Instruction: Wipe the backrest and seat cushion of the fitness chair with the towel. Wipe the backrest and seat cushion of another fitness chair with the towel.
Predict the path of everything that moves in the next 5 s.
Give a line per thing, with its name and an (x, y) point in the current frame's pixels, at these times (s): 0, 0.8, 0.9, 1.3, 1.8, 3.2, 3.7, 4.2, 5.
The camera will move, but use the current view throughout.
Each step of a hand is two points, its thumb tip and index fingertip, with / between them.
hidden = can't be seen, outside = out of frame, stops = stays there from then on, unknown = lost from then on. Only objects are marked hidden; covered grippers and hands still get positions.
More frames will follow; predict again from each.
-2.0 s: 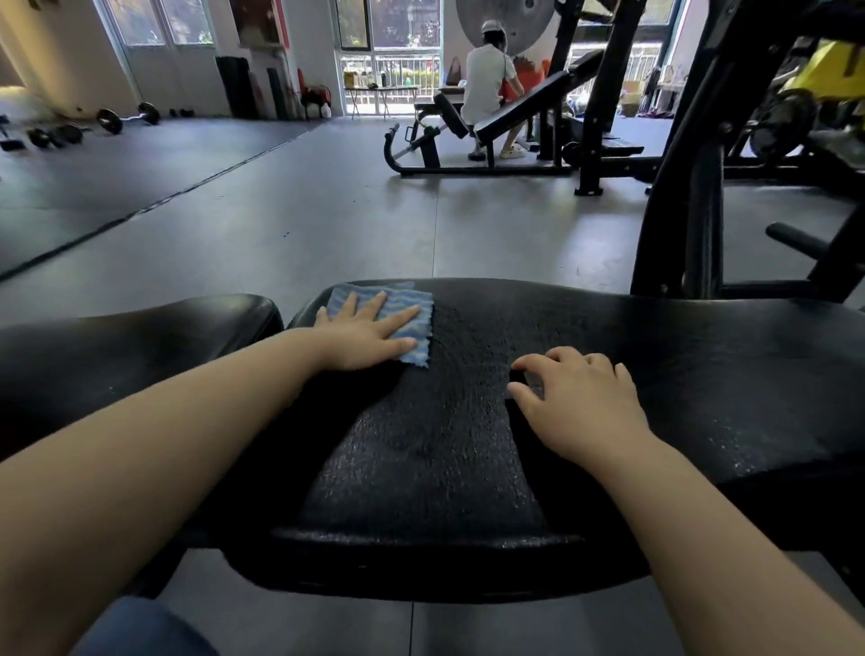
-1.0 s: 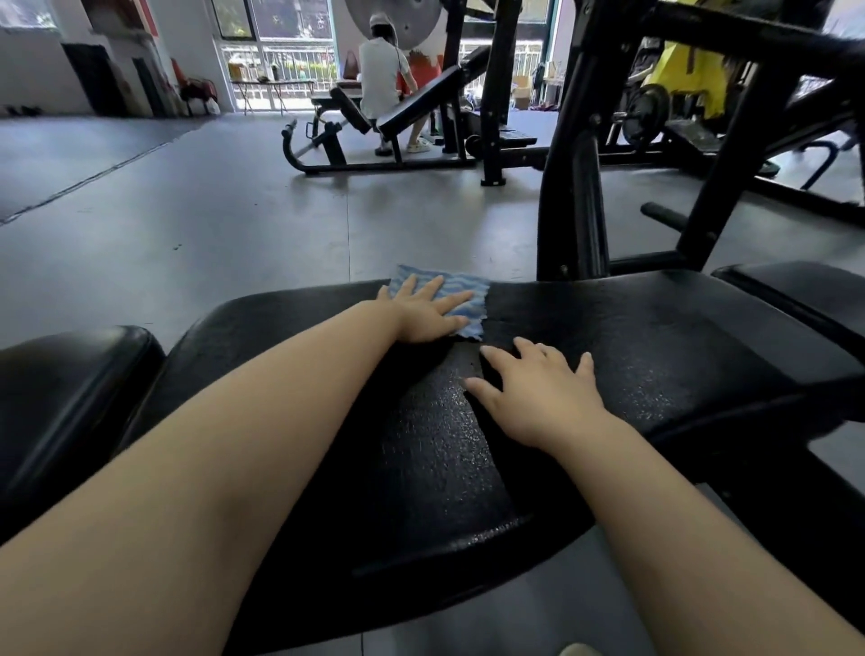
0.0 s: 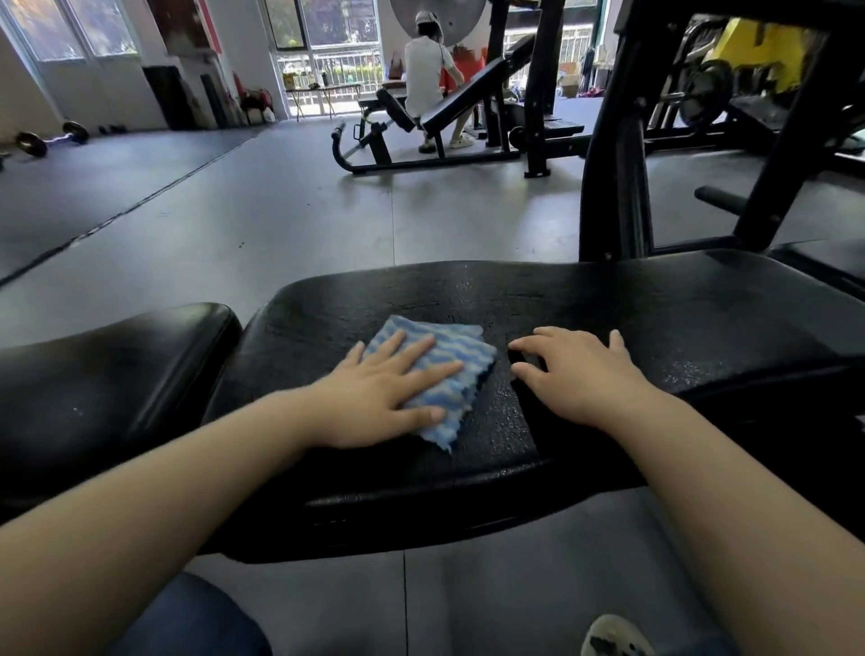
blue wavy-striped towel: (427, 373) (484, 391) (485, 350) (518, 289) (564, 349) (306, 331) (240, 455) (523, 533) hidden
left hand: (446, 415)/(464, 360) (479, 445)/(514, 385) (494, 392)/(513, 342) (552, 313)/(558, 283) (590, 395)/(606, 346) (338, 350)/(339, 313) (264, 539)/(318, 428) (494, 540)/(536, 511) unknown
right hand: (510, 356)/(505, 333) (564, 364)/(554, 334) (567, 362)/(559, 333) (594, 356)/(581, 330) (620, 364)/(620, 327) (426, 384)/(423, 350) (456, 383)/(446, 341) (640, 609)/(623, 489) unknown

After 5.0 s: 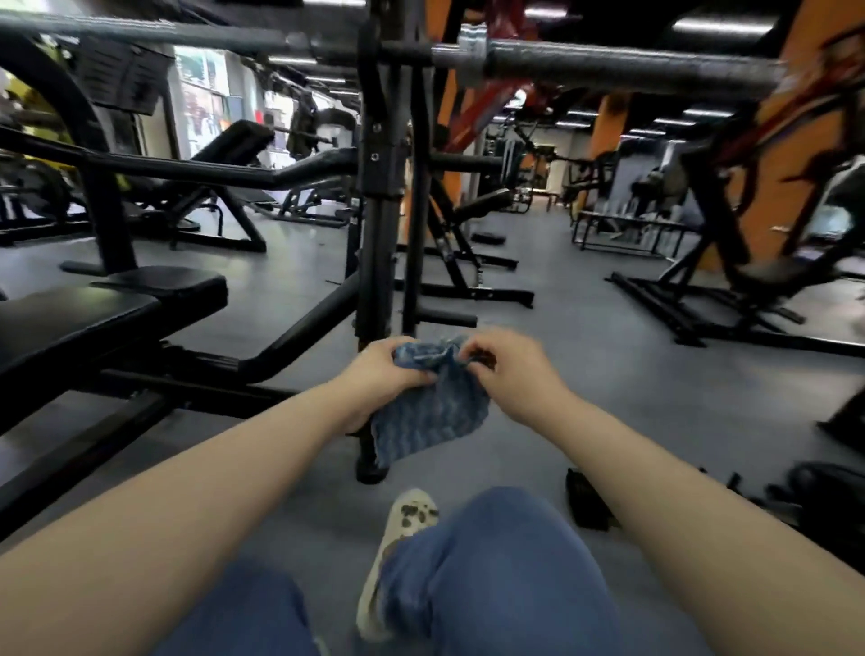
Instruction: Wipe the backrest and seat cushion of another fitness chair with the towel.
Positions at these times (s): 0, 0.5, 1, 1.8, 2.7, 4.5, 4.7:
blue wavy-striped towel: (430, 402) (627, 432) (768, 409) outside outside outside outside
left hand: (439, 377)/(439, 360) (611, 397)/(632, 390) (774, 374)/(773, 362) outside outside outside outside
right hand: (470, 363)/(456, 359) (662, 372)/(645, 362) (803, 352)/(789, 362) outside outside outside outside

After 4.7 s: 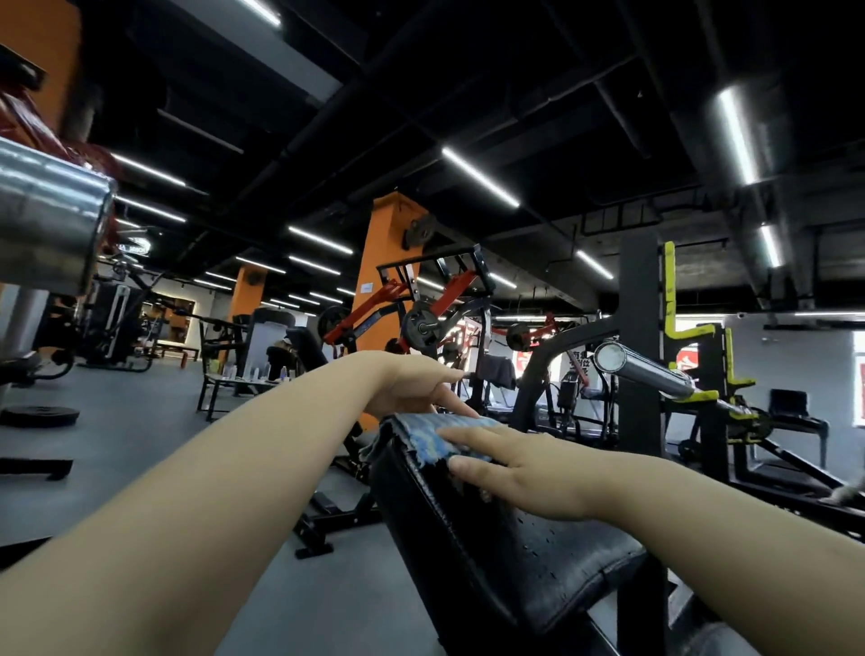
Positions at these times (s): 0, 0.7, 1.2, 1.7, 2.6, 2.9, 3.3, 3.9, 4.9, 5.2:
blue wavy-striped towel: (435, 434) (391, 472) (419, 545) (494, 628) (495, 636) (508, 633) (595, 572) (548, 641) (508, 541) (537, 487)
left hand: (466, 372)/(476, 424) (396, 396)/(427, 425) (414, 521)/(425, 470) (490, 598)/(447, 497) outside/(546, 591) outside/(617, 589) (611, 603)/(655, 571) outside/(598, 641) (538, 523)/(534, 472) (573, 490)/(545, 450)
right hand: (442, 461)/(428, 425) (385, 525)/(368, 480) (441, 628)/(415, 564) outside outside/(633, 646) outside/(629, 645) outside/(633, 655) outside/(636, 647) outside outside/(634, 654)

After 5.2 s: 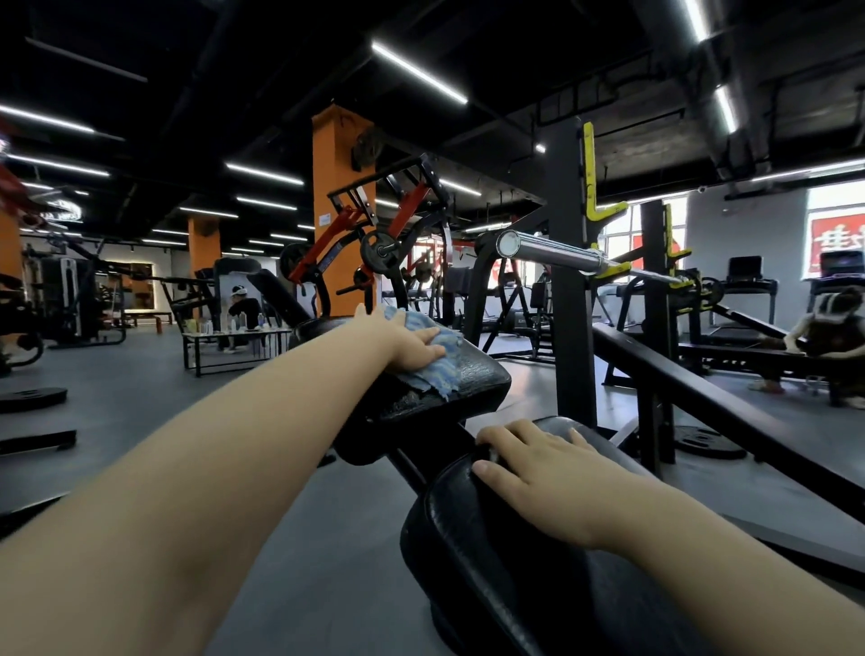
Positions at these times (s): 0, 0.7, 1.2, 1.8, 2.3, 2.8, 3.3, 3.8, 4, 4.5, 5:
blue wavy-striped towel: (426, 352) (434, 406) (387, 434) (459, 457) (490, 525) (535, 461) (498, 475) (451, 573) (480, 635) (503, 557) outside
left hand: (446, 347)/(435, 325) (423, 456)/(473, 419) (338, 458)/(387, 461) (437, 488)/(467, 405) (479, 497)/(497, 460) (543, 462)/(551, 429) (505, 482)/(545, 453) (508, 606)/(487, 492) outside/(472, 541) outside/(429, 549) outside
right hand: (473, 457)/(471, 436) (476, 457)/(476, 439) (476, 459)/(470, 434) (540, 413)/(506, 384) (485, 454)/(473, 457) (555, 463)/(538, 436) (522, 505)/(494, 464) (494, 603)/(494, 605) (505, 603)/(523, 592) (426, 560)/(421, 478) outside

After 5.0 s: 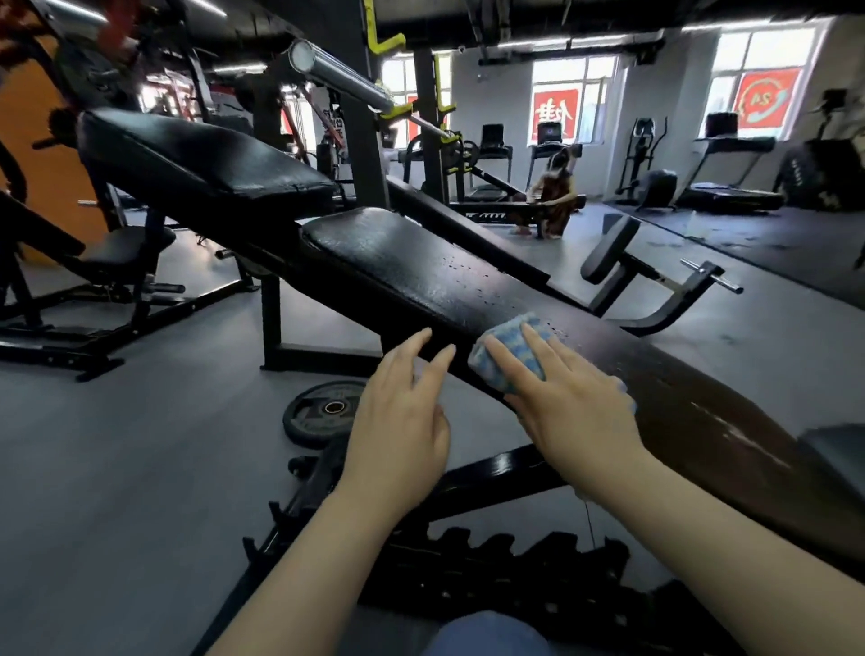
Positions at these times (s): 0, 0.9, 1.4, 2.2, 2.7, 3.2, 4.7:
blue wavy-striped towel: (541, 365) (790, 510) outside outside (839, 575) (612, 427) (324, 249)
left hand: (427, 414)/(443, 351) (627, 474)/(638, 441) (733, 536)/(751, 506) (738, 552)/(761, 518) (681, 561)/(704, 511) (498, 464)/(507, 402) (312, 230)/(269, 224)
right hand: (505, 401)/(495, 336) (726, 488)/(711, 465) outside/(830, 510) outside (760, 533)/(836, 502) (553, 465)/(560, 385) (367, 270)/(330, 244)

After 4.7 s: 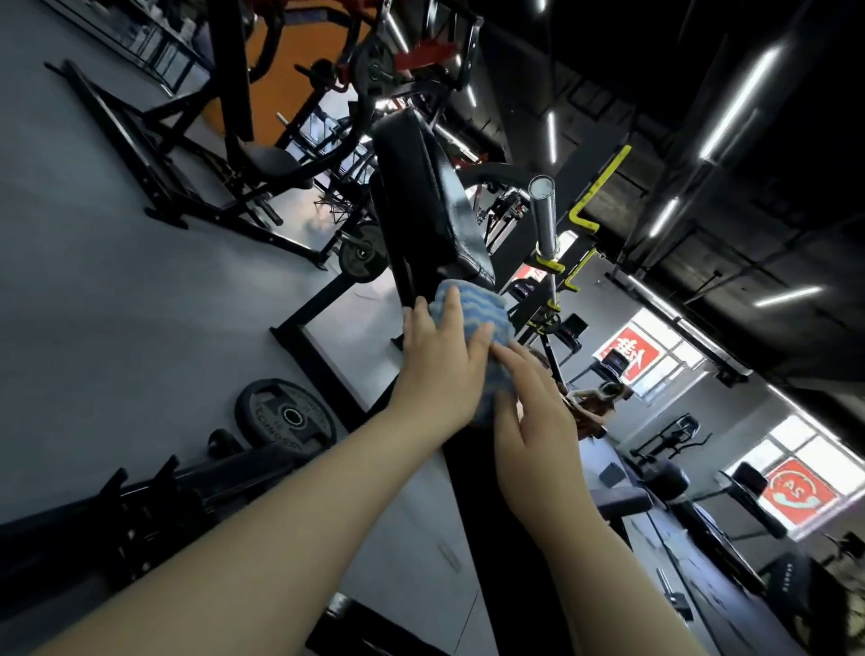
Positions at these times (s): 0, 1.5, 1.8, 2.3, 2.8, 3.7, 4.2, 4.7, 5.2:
blue wavy-striped towel: (473, 338) (506, 504) outside outside outside outside outside outside outside
left hand: (484, 320)/(448, 281) (545, 506)/(505, 440) outside/(532, 603) outside/(535, 587) outside outside outside outside outside
right hand: (504, 395)/(487, 343) (596, 621)/(559, 591) outside/(574, 639) outside outside outside outside outside outside

